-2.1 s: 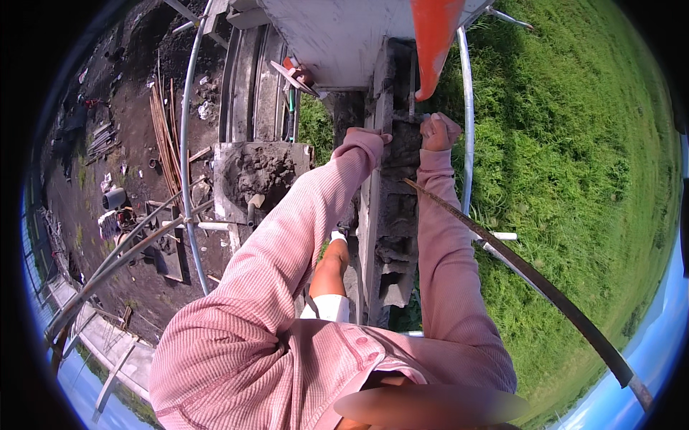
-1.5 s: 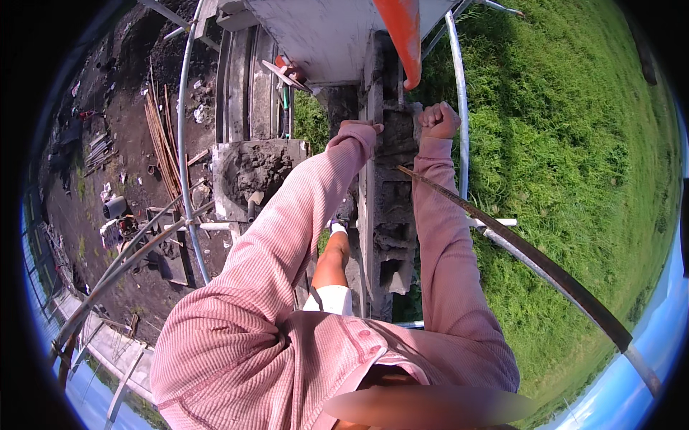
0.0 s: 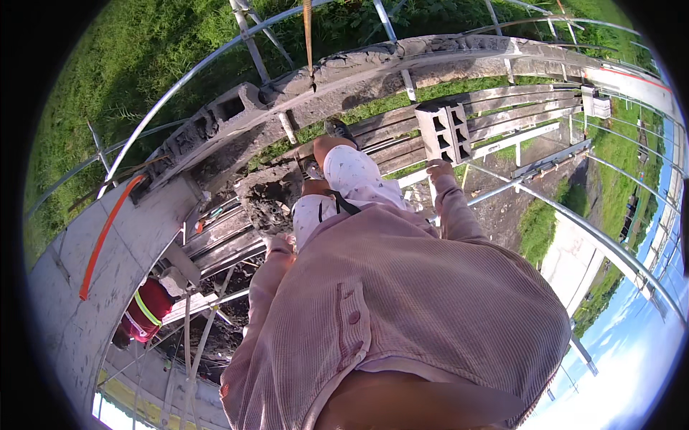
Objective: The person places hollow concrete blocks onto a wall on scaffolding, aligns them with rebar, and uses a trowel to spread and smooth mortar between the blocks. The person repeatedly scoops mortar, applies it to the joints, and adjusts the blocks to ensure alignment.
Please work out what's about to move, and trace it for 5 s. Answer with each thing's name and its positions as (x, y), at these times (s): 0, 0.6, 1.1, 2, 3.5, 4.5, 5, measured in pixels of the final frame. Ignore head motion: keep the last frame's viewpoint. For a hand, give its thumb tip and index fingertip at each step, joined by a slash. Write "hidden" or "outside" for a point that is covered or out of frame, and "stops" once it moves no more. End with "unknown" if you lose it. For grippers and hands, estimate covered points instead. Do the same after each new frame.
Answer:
three-cell hollow concrete block: (436, 133) (436, 133) (433, 137) (349, 130) (297, 43) (306, 63) (307, 65)
left hand: (293, 248)/(289, 239) (327, 163)/(325, 166) (424, 127)/(420, 119) (289, 171)/(288, 171) (233, 98)/(241, 86) (261, 100)/(263, 96) (262, 102)/(262, 100)
right hand: (426, 166)/(426, 165) (426, 171)/(428, 177) (439, 174)/(441, 181) (406, 121)/(420, 123) (372, 13)/(388, 12) (353, 45)/(361, 41) (352, 49)/(361, 45)

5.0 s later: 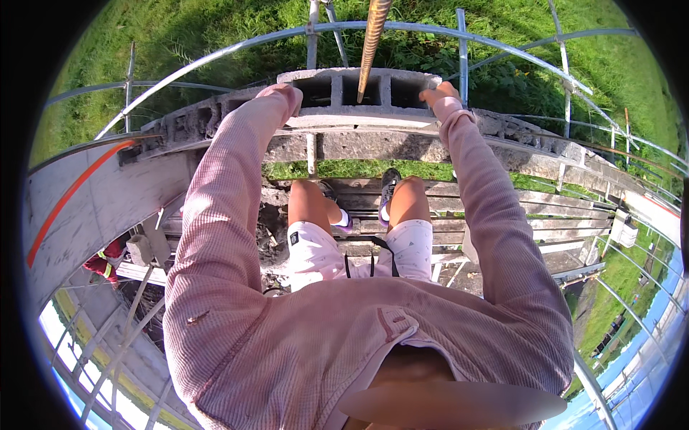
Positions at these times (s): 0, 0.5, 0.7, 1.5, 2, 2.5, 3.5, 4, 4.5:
three-cell hollow concrete block: (361, 95) (365, 99) (369, 98) (374, 98) (373, 99) (373, 97) (361, 91) (360, 92) (355, 98)
left hand: (289, 117)/(292, 114) (293, 100)/(292, 105) (303, 116)/(310, 131) (331, 105)/(330, 120) (334, 112)/(328, 117) (331, 109)/(327, 114) (332, 100)/(311, 117) (329, 104)/(312, 117) (321, 106)/(303, 121)
right hand: (421, 96)/(433, 97) (430, 102)/(439, 101) (438, 102)/(442, 92) (435, 105)/(437, 91) (437, 105)/(439, 90) (435, 105)/(436, 89) (420, 86)/(399, 75) (413, 85)/(391, 80) (406, 85)/(386, 80)

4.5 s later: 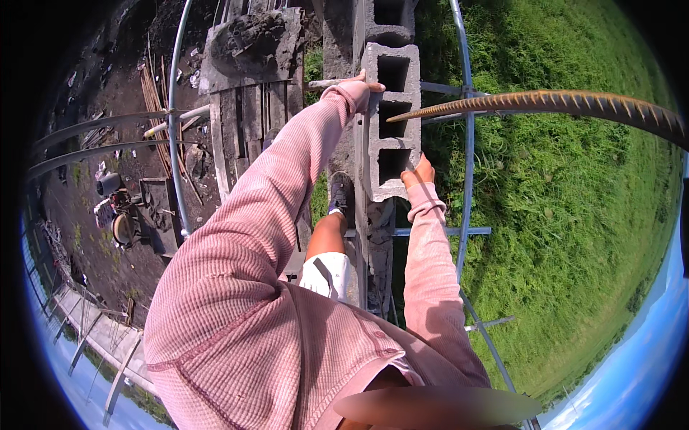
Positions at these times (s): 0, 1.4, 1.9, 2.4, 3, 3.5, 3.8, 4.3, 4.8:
three-cell hollow concrete block: (392, 120) (380, 111) (373, 103) (378, 109) (389, 120) stops
left hand: (384, 87)/(368, 72) (385, 93)/(373, 79) (386, 97)/(374, 83) (383, 99)/(368, 82) (384, 103)/(365, 80) (382, 100)/(363, 77) (384, 99)/(363, 79) (386, 101)/(366, 80) (381, 109)/(365, 85)
right hand: (407, 170)/(412, 150) (408, 183)/(415, 159) (410, 187)/(413, 168) (409, 184)/(413, 166) (404, 181)/(411, 157) (401, 177)/(410, 156) stops

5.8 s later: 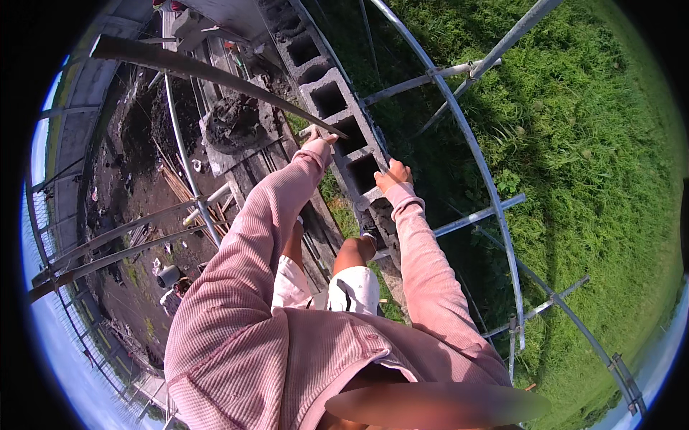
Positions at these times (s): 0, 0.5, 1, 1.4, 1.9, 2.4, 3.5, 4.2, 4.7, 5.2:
masonry trowel with gray handle: hidden (207, 137) (214, 130) (219, 131) (337, 216) (344, 176) (283, 124) (359, 199) (341, 207) (287, 112)
left hand: (328, 134)/(324, 130) (270, 187)/(276, 192) (241, 252)/(246, 254) (240, 239)/(243, 239) (233, 250)/(237, 249) (215, 243)/(220, 241) (262, 260)/(261, 259) (264, 301)/(260, 295) (260, 291)/(260, 290) (262, 303)/(262, 303)
right hand: (378, 173)/(388, 163) (331, 205)/(337, 206) (223, 124)/(226, 114) (239, 135)/(245, 132) (344, 244)/(365, 240) (358, 203)/(377, 209) (325, 172)/(341, 155) (394, 229)/(392, 236) (354, 219)/(359, 218) (311, 129)/(319, 129)

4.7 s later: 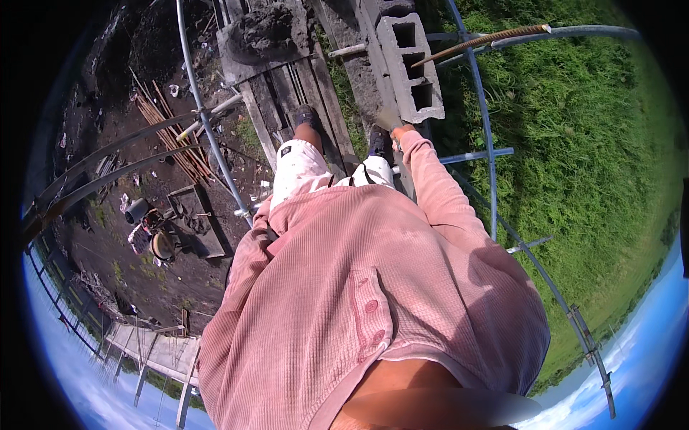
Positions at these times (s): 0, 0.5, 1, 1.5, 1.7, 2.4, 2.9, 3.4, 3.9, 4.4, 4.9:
masonry trowel with gray handle: (386, 120) (369, 36) (406, 99) (410, 107) (410, 127) (418, 112) (414, 69) (412, 31) (457, 22) (443, 71) (430, 70)
left hand: (276, 198)/(274, 198) (272, 213)/(269, 213) (242, 127)/(249, 124) (259, 150)/(258, 148) (249, 159)/(246, 155) (247, 209)/(242, 200) (254, 212)/(246, 202) (250, 220)/(242, 213) (241, 189)/(245, 188) (254, 173)/(255, 168) (253, 181)/(252, 175)
right hand: (391, 133)/(392, 134) (374, 52)/(379, 54) (412, 153)/(409, 146) (418, 154)/(408, 155) (419, 171)/(410, 172) (418, 120)/(424, 121) (414, 84)/(417, 81) (415, 39)/(416, 41) (469, 67)/(469, 53) (439, 121)/(451, 102) (450, 103)/(448, 86)

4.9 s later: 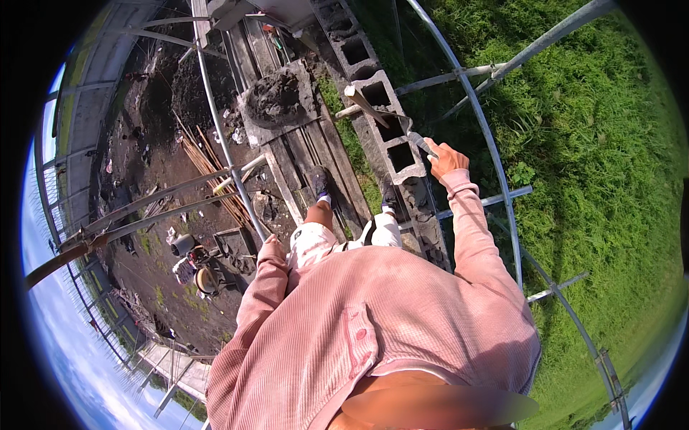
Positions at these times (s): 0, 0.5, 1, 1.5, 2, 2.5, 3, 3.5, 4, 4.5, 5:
masonry trowel with gray handle: (407, 127) (409, 122) (444, 156) (407, 279) (341, 298) (417, 262) (456, 135) (462, 142) (465, 142) (379, 200) (310, 118)
left hand: (271, 238)/(271, 233) (276, 236)/(278, 233) (284, 182)/(288, 184) (282, 166)/(280, 172) (298, 156)/(293, 163) (324, 164)/(325, 164) (360, 92)/(355, 96) (367, 96)/(356, 92) (371, 99)/(362, 96) (345, 204)/(348, 206) (357, 234)/(357, 239)
right hand: (432, 158)/(428, 140) (432, 164)/(432, 145) (435, 203)/(442, 197) (371, 294)/(369, 299) (321, 301)/(320, 305) (367, 274)/(372, 274) (421, 164)/(429, 161) (422, 168)/(430, 165) (423, 168)/(432, 165) (363, 231)/(372, 230) (312, 138)/(315, 134)

